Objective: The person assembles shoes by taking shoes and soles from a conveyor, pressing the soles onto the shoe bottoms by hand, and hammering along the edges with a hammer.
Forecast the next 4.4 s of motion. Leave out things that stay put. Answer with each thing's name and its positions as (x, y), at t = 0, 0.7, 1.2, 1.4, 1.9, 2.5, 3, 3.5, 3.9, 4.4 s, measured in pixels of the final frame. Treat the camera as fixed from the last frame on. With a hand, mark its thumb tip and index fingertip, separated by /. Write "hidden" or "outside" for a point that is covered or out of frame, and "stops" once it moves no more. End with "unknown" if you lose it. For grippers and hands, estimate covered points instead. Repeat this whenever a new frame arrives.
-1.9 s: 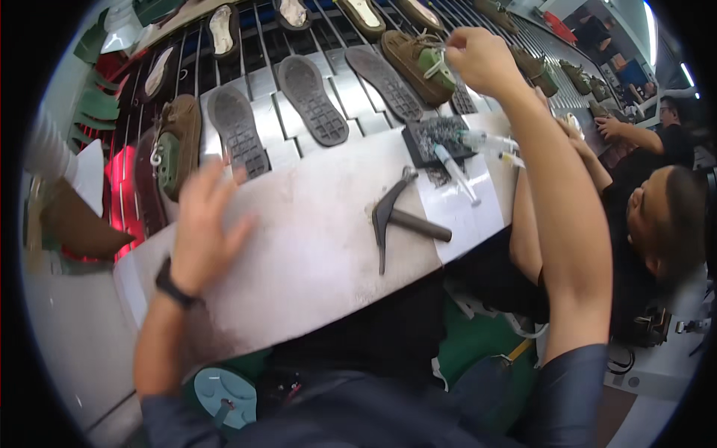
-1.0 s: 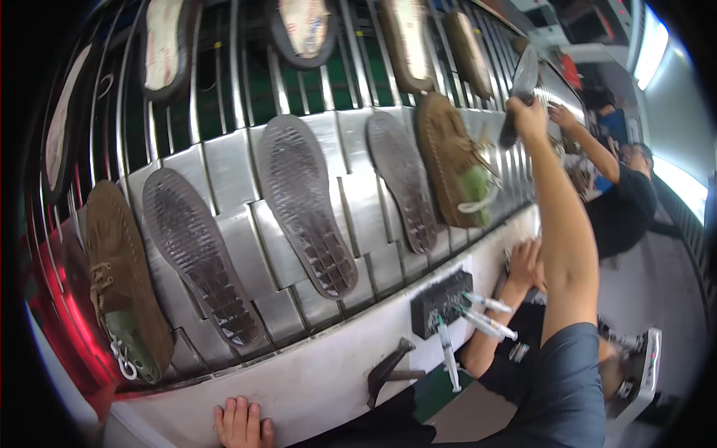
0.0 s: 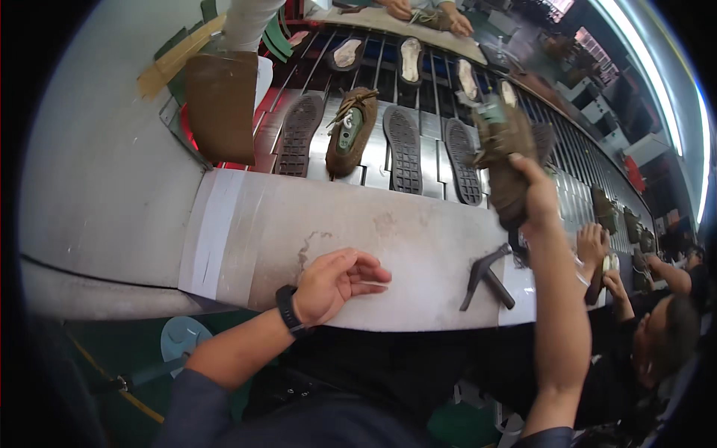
brown suede shoe on green last: (504, 157) (347, 249) (357, 265) (363, 268) (351, 259) (381, 234) (393, 267) (406, 250) (409, 249) (381, 263)
dark rubber sole: (538, 151) (446, 295) (447, 297) (445, 298) (446, 307) (448, 314) (427, 328) (415, 335) (416, 331) (411, 337)
left hand: (354, 249)/(375, 253) (318, 298)/(301, 251) (357, 342)/(372, 339) (359, 345)/(372, 342) (354, 289)/(368, 273) (400, 167)/(417, 149) (410, 237)/(459, 214) (434, 331)/(461, 232) (431, 331)/(459, 237) (431, 184)/(473, 201)
right hand: (510, 155)/(500, 156) (441, 274)/(433, 261) (481, 270)/(441, 248) (485, 276)/(444, 256) (478, 267)/(444, 250) (486, 274)/(451, 254) (429, 339)/(408, 297) (413, 327)/(398, 306) (413, 328)/(398, 306) (439, 292)/(414, 270)

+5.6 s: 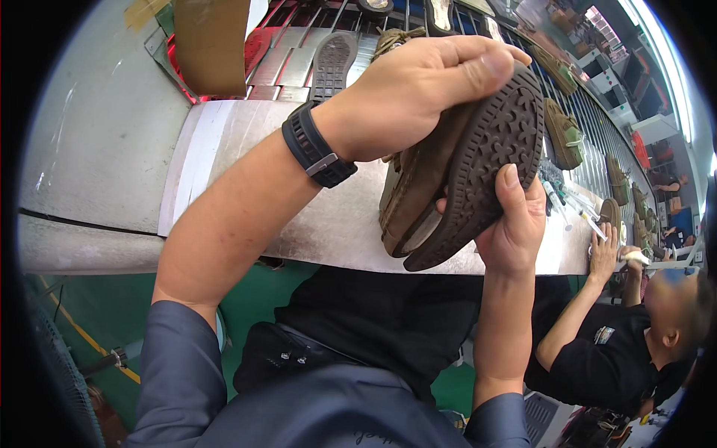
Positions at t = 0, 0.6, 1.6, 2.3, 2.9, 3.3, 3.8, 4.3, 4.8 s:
brown suede shoe on green last: (420, 179) (387, 172) (324, 159) (357, 182) (339, 183) (365, 178) (383, 182) (338, 146) (361, 169)
dark rubber sole: (487, 168) (401, 245) (310, 219) (336, 226) (328, 222) (341, 225) (416, 230) (404, 197) (401, 207)
left hand: (507, 59)/(518, 62) (349, 240)/(428, 119) (270, 181)/(278, 118) (296, 220)/(295, 185) (306, 217)/(302, 189) (328, 189)/(315, 173) (413, 140)/(422, 83) (360, 236)/(368, 56) (401, 293)/(404, 95)
right hand: (509, 163)/(480, 133) (410, 269)/(404, 251) (329, 244)/(355, 241) (385, 232)/(398, 216) (381, 220)/(389, 208) (389, 226)/(400, 211) (478, 202)/(526, 160) (345, 239)/(430, 198) (340, 254)/(402, 194)

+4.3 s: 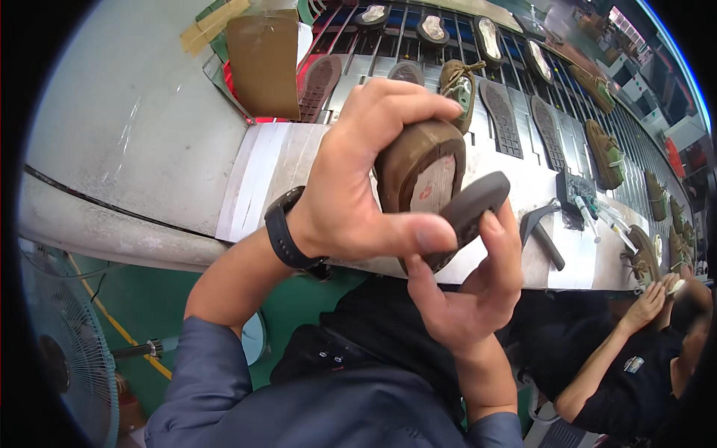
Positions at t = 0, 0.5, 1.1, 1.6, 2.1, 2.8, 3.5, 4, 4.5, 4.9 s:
brown suede shoe on green last: (420, 174) (436, 192) (438, 196) (427, 192) (421, 191) (410, 198) (418, 227) (423, 226) stops
dark rubber sole: (465, 215) (464, 222) (458, 219) (463, 180) (454, 179) (442, 184) (444, 222) stops
left hand: (440, 240)/(435, 99) (462, 290)/(467, 136) (465, 165)/(468, 119) (456, 71)/(464, 87) (438, 60)/(452, 88) (426, 58)/(438, 85) (432, 126)/(428, 130) (433, 130)/(426, 132) (427, 121)/(426, 133) (429, 119)/(427, 136)
right hand: (413, 249)/(486, 215) (409, 262)/(466, 212) (429, 250)/(470, 185) (456, 201)/(468, 121) (469, 119)/(478, 84) (431, 130)/(449, 95) (426, 169)/(454, 187) (430, 182)/(445, 173) (427, 187)/(447, 173) (435, 212)/(450, 166)

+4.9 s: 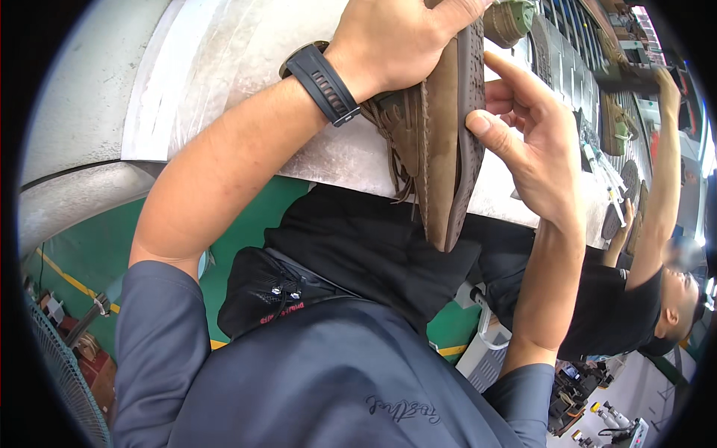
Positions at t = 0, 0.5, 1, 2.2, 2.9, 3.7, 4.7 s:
brown suede shoe on green last: (435, 129) (438, 134) (437, 137) (555, 124) (407, 131) (415, 136) (446, 131)
dark rubber sole: (469, 132) (470, 132) (471, 135) (532, 179) (392, 180) (408, 175) (425, 178)
left hand: outside/(459, 11) outside/(459, 13) outside/(451, 19) (564, 200)/(625, 70) (346, 230)/(308, 133) (368, 174)/(379, 140) (461, 199)/(492, 96)
right hand: (461, 116)/(480, 59) (456, 137)/(486, 74) (442, 198)/(486, 88) (518, 170)/(575, 139) (400, 187)/(439, 145) (423, 175)/(450, 157) (471, 156)/(504, 135)

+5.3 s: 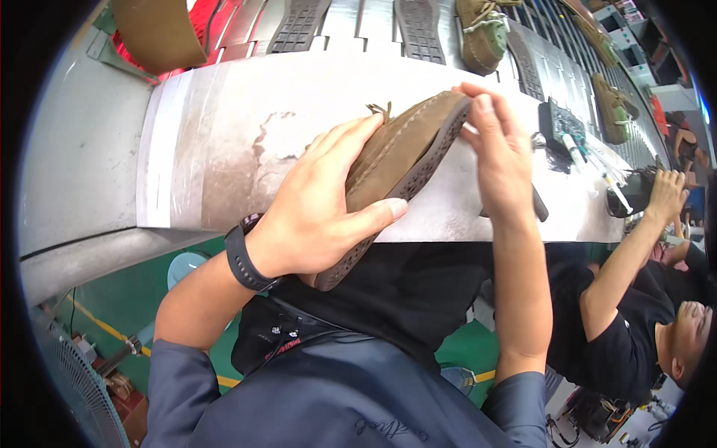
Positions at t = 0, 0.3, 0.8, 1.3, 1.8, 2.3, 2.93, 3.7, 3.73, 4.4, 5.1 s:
brown suede shoe on green last: (392, 162) (398, 165) (393, 169) (389, 173) (385, 178) (389, 189) (392, 193) (389, 192) (389, 198) (369, 133) (430, 193)
dark rubber sole: (409, 188) (408, 192) (405, 193) (405, 191) (399, 194) (403, 201) (405, 204) (408, 202) (408, 209) (435, 148) (462, 207)
cobbler's hammer: (536, 196) (536, 196) (536, 196) (509, 171) (503, 186) (469, 231) (433, 287) (377, 345) (381, 349) (508, 240) (485, 353)
left hand: (393, 203)/(377, 113) (392, 205)/(382, 112) (391, 206)/(380, 111) (412, 192)/(402, 102) (411, 168)/(399, 105) (410, 146)/(403, 108) (415, 139)/(405, 112) (418, 136)/(406, 107) (417, 139)/(404, 108) (446, 238)/(417, 18) (455, 256)/(452, 213)
right hand: (473, 94)/(461, 84) (445, 87)/(446, 82) (397, 133)/(461, 77) (518, 179)/(519, 142) (470, 181)/(476, 144) (431, 222)/(449, 183) (391, 270)/(403, 237) (360, 323)/(375, 291) (357, 314)/(367, 285) (506, 195)/(491, 185) (470, 347)/(481, 324)

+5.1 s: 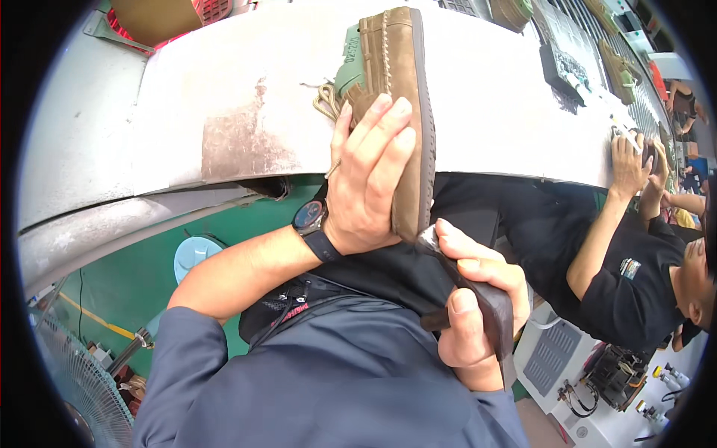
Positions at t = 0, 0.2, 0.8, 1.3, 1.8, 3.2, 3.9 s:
brown suede shoe on green last: (387, 112) (396, 108) (410, 107) (421, 115) (405, 108) (459, 67) (386, 100)
dark rubber sole: (427, 123) (439, 114) (450, 105) (460, 111) (441, 108) hidden (416, 105)
cobbler's hammer: (476, 297) (498, 284) (540, 104) (525, 38) outside (630, 237) (525, 168)
left hand: (433, 188)/(408, 122) (432, 176)/(426, 128) (439, 178)/(440, 154) (446, 196)/(450, 174) (428, 193)/(431, 163) (473, 230)/(528, 88) (411, 219)/(389, 168)
right hand: (455, 289)/(467, 258) (477, 270)/(484, 240) (500, 72)/(496, 64) (482, 8)/(478, 4) outside (662, 262)/(659, 209) (483, 162)/(481, 133)

